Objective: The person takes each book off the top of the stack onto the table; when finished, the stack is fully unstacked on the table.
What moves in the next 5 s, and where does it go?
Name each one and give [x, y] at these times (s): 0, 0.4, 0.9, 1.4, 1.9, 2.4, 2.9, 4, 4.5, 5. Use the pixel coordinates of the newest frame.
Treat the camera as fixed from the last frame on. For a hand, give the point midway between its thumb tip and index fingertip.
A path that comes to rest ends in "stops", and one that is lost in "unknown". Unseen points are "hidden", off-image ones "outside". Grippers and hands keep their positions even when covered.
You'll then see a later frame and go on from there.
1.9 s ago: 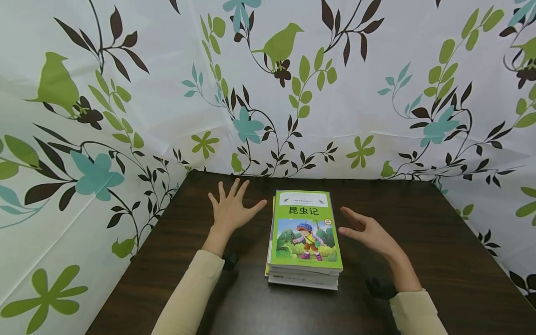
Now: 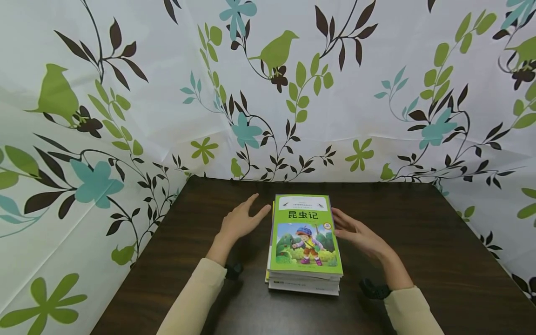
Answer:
green children's book: [305, 232] [305, 232] [305, 232] [306, 232] [298, 231] [294, 229] [284, 225] [245, 203] [229, 202] [216, 199]
left hand: [260, 201] [265, 203] [273, 214] [278, 228] [274, 227] [271, 221] [264, 213] [224, 193] [207, 194] [193, 190]

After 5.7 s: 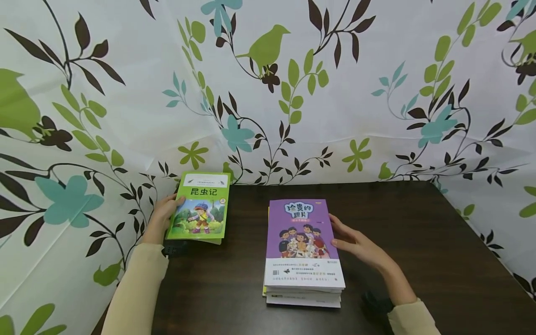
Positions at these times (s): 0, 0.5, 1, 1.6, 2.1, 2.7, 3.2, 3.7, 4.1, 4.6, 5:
green children's book: [200, 205] [192, 213] [190, 218] [186, 222] stops
purple and white book: [301, 240] [301, 240] [301, 240] [301, 240] [301, 240] [301, 240] [301, 240] [301, 243] [302, 243] [288, 241] [285, 238]
left hand: [175, 195] [166, 205] [161, 211] [166, 207] [222, 206] [257, 224] [266, 229] [271, 233] [271, 238] [260, 232] [256, 226]

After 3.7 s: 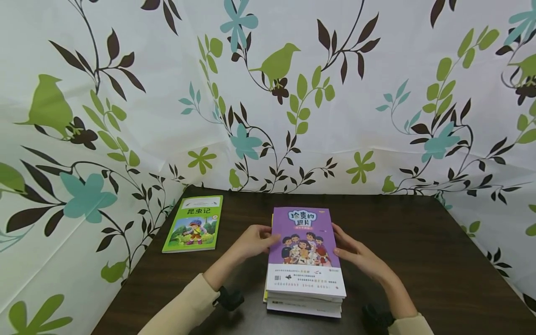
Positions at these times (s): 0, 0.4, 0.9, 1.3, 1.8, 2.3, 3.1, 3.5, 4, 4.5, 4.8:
purple and white book: [304, 248] [304, 249] [291, 246] [289, 243] [275, 229] [261, 219] [239, 212] [233, 216] [238, 219] [245, 223] [245, 225]
left hand: [275, 237] [274, 242] [264, 235] [261, 230] [247, 215] [231, 208] [209, 204] [206, 207] [212, 212] [221, 215] [222, 217]

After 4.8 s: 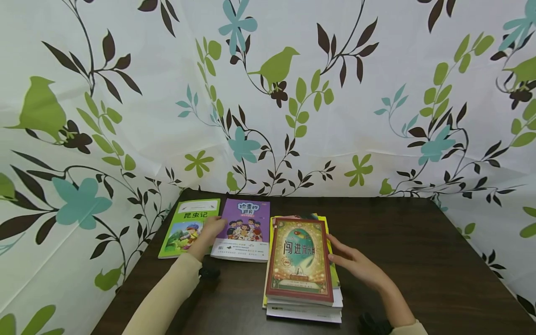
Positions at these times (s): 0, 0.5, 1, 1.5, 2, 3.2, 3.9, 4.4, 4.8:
dark red and gold book: [300, 257] [300, 257] [300, 257] [300, 257] [300, 257] [299, 256] [301, 256] [305, 256] [312, 255]
left hand: [219, 221] [225, 211] [236, 212] [257, 224] [268, 230] [270, 250] stops

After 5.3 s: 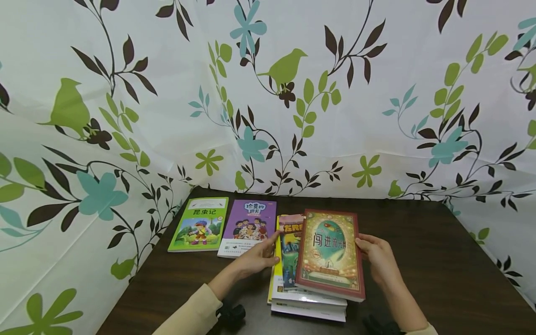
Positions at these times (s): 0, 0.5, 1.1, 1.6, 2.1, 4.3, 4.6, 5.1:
dark red and gold book: [330, 251] [339, 248] [364, 238] [376, 239] [373, 235] hidden [359, 234] [359, 234]
right hand: [358, 241] [364, 235] [387, 226] [399, 226] [402, 224] unknown

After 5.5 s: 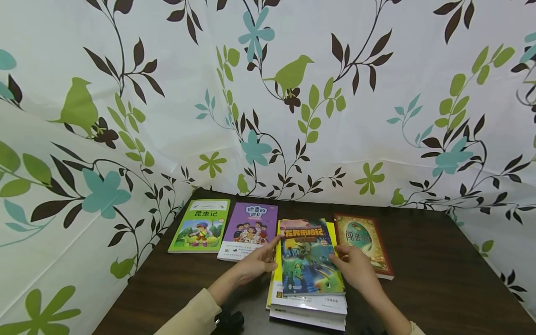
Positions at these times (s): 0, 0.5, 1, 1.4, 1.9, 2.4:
blue-green comic book: [309, 256] [306, 257] [306, 257] [305, 258] [319, 256] [336, 247]
right hand: [331, 256] [325, 259] [327, 257] [325, 253] [340, 247] [359, 239]

